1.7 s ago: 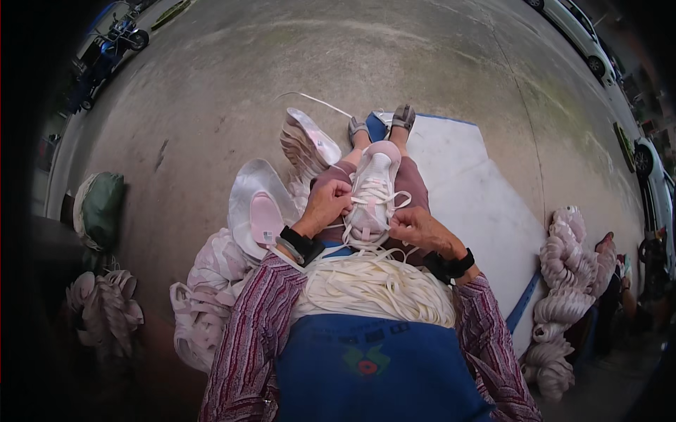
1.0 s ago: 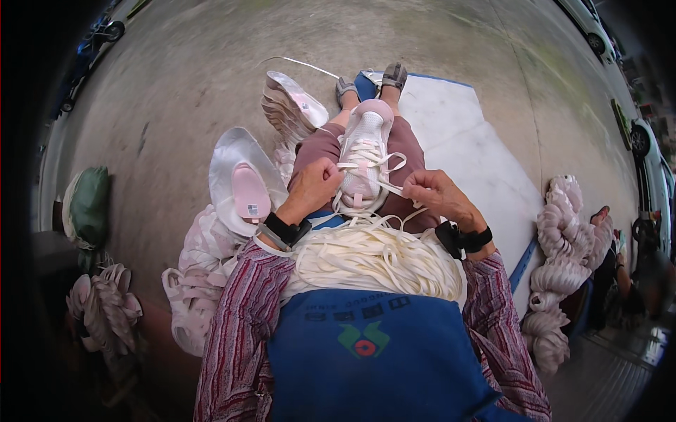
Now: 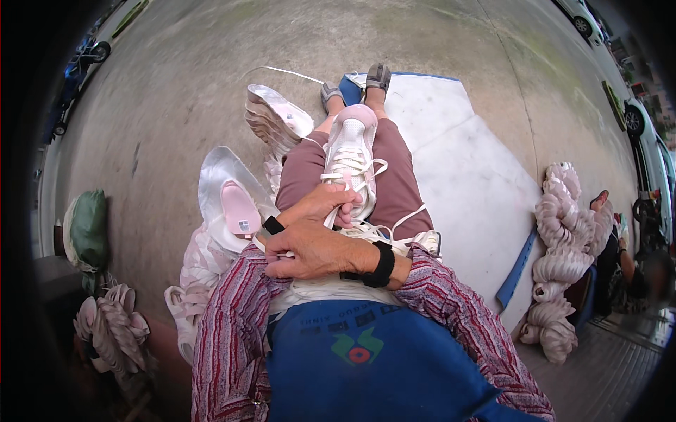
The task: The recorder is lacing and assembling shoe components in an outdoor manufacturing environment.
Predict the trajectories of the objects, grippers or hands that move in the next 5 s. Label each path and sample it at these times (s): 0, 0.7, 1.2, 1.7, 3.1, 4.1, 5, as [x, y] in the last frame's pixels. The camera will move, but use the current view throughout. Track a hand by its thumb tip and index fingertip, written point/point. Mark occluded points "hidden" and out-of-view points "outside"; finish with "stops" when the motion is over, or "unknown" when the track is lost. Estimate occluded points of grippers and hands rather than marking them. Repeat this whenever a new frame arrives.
white and pink shoe upper: [351, 160] [350, 166] [350, 163] [353, 165] [348, 166] [343, 162] [332, 166]
flat white shoelace: [350, 167] [350, 172] [347, 168] [348, 171] [351, 175] [341, 181] [326, 164]
left hand: [354, 194]/[358, 201] [341, 210]/[343, 220] [335, 213]/[341, 224] [324, 187]/[329, 197] [342, 183]/[350, 192] [348, 233]/[355, 242] [294, 141]/[319, 143]
right hand: [274, 270]/[284, 264] [391, 157]/[393, 152] [370, 171]/[374, 178] [371, 168]/[373, 173] [357, 222]/[361, 224] [333, 190]/[326, 199] [342, 176]/[340, 186]

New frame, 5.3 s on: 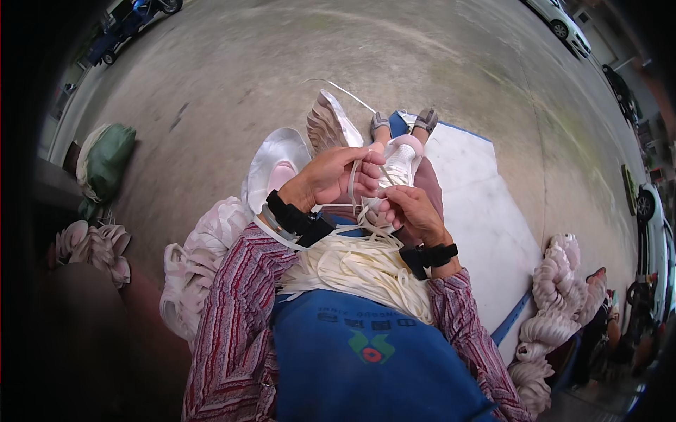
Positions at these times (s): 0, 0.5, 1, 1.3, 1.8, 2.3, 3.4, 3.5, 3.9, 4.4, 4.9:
white and pink shoe upper: [397, 171] [399, 169] [403, 188] [403, 188] [403, 188] [403, 188] [403, 188] [403, 188] [403, 188] [403, 188] [426, 171]
flat white shoelace: [386, 177] [385, 171] [397, 183] [402, 185] [403, 186] [418, 176] [412, 196] [412, 197] [411, 186] [412, 184] [428, 176]
left hand: [365, 150]/[383, 163] [378, 168]/[386, 191] [351, 138]/[357, 159] [272, 103]/[287, 124] [357, 149]/[360, 141] [404, 156]/[407, 162] [423, 170]/[427, 173] [424, 172]/[428, 174] [395, 174]/[392, 169] [383, 170]/[380, 176] [416, 206]/[417, 204]
right hand: [389, 190]/[381, 199] [391, 186]/[391, 172] [449, 182]/[434, 190] [454, 190]/[440, 197] [449, 192]/[433, 203] [447, 172]/[435, 169] [432, 168]/[435, 160] [435, 168]/[438, 160] [462, 169]/[446, 165] [477, 178]/[463, 170] [437, 198]/[432, 187]

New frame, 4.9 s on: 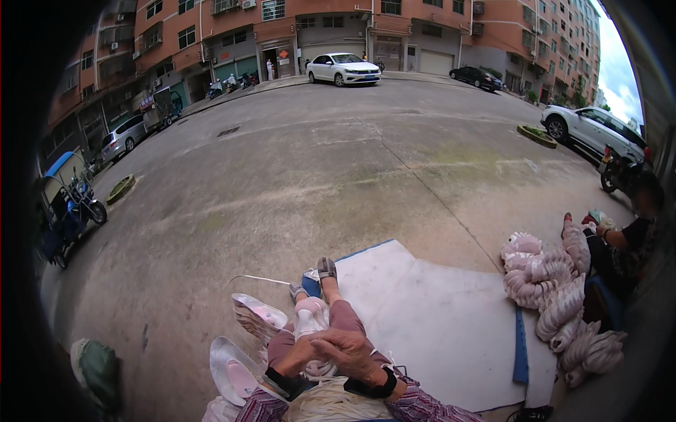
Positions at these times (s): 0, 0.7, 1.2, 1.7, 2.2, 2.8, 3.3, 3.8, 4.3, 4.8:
white and pink shoe upper: [313, 325] [313, 331] [313, 333] [312, 335] [311, 337] stops
flat white shoelace: [313, 328] [313, 344] [314, 338] [310, 337] stops
left hand: [327, 350]/[330, 347] [320, 340]/[320, 343] [315, 360]/[314, 353] [316, 360]/[314, 364] [322, 371]/[325, 375] [305, 349]/[314, 355] [306, 341]/[314, 347] [334, 371]/[331, 375] [336, 369]/[336, 372] [328, 372]/[328, 376]
right hand: [315, 343]/[309, 338] [296, 388]/[290, 382] [295, 389]/[286, 382] [308, 412]/[293, 409] [318, 404]/[315, 401] [328, 343]/[330, 349] [316, 349]/[321, 356] [331, 359]/[336, 366] [316, 351]/[322, 364] [326, 361]/[329, 365]

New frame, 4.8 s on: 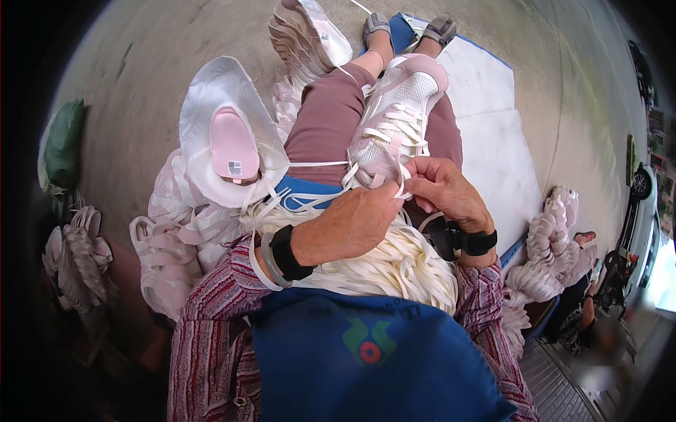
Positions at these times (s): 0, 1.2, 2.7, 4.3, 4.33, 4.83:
left hand: [400, 207]/[389, 205] [324, 114]/[331, 131] [396, 170]/[391, 161] [396, 162]/[393, 155] [396, 160]/[392, 155] [358, 147]/[349, 148]
right hand: [405, 183]/[404, 190] [456, 171]/[453, 162] [421, 165]/[423, 163] [410, 168]/[411, 161] [411, 168]/[412, 161] [400, 173]/[418, 153]

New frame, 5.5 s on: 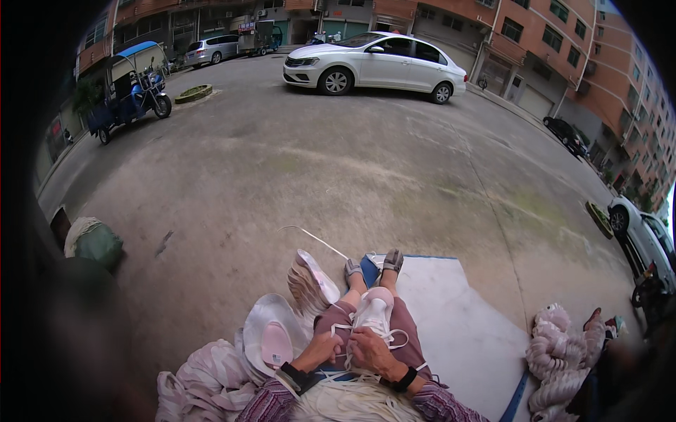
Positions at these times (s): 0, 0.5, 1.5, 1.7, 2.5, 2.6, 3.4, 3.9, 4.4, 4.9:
left hand: [337, 338]/[340, 346] [343, 342]/[346, 343] [345, 338]/[343, 337] [347, 337]/[344, 335] [346, 337]/[342, 335] [348, 334]/[345, 331] [346, 339]/[341, 335] [356, 332]/[351, 328] stops
right hand: [352, 347]/[350, 338] [353, 361]/[351, 357] [366, 351]/[367, 352] [362, 350]/[364, 351] [358, 346]/[359, 347] [361, 343]/[362, 343] [352, 345]/[354, 345] [360, 347]/[366, 347] [390, 324]/[394, 325] [382, 329]/[385, 322]

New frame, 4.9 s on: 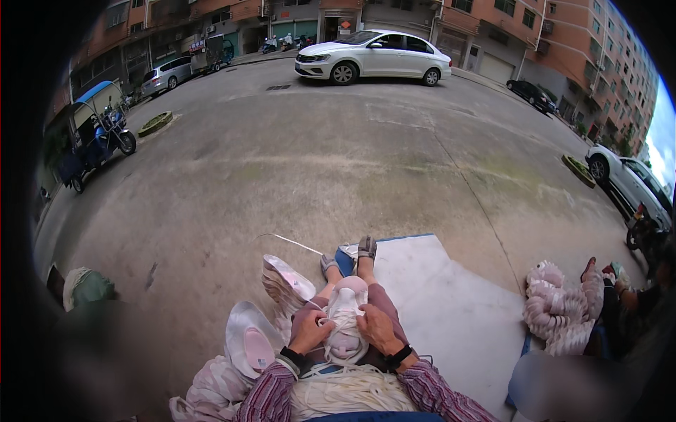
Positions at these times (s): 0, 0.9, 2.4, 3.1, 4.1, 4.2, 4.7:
white and pink shoe upper: [345, 319] [345, 317] [341, 321] [270, 329] [262, 344] [259, 343] [254, 337]
left hand: [332, 322]/[327, 321] [355, 358]/[349, 351] [345, 345]/[348, 343] [228, 336]/[239, 335] [280, 369]/[275, 370] [282, 366]/[275, 365] [333, 326]/[323, 311]

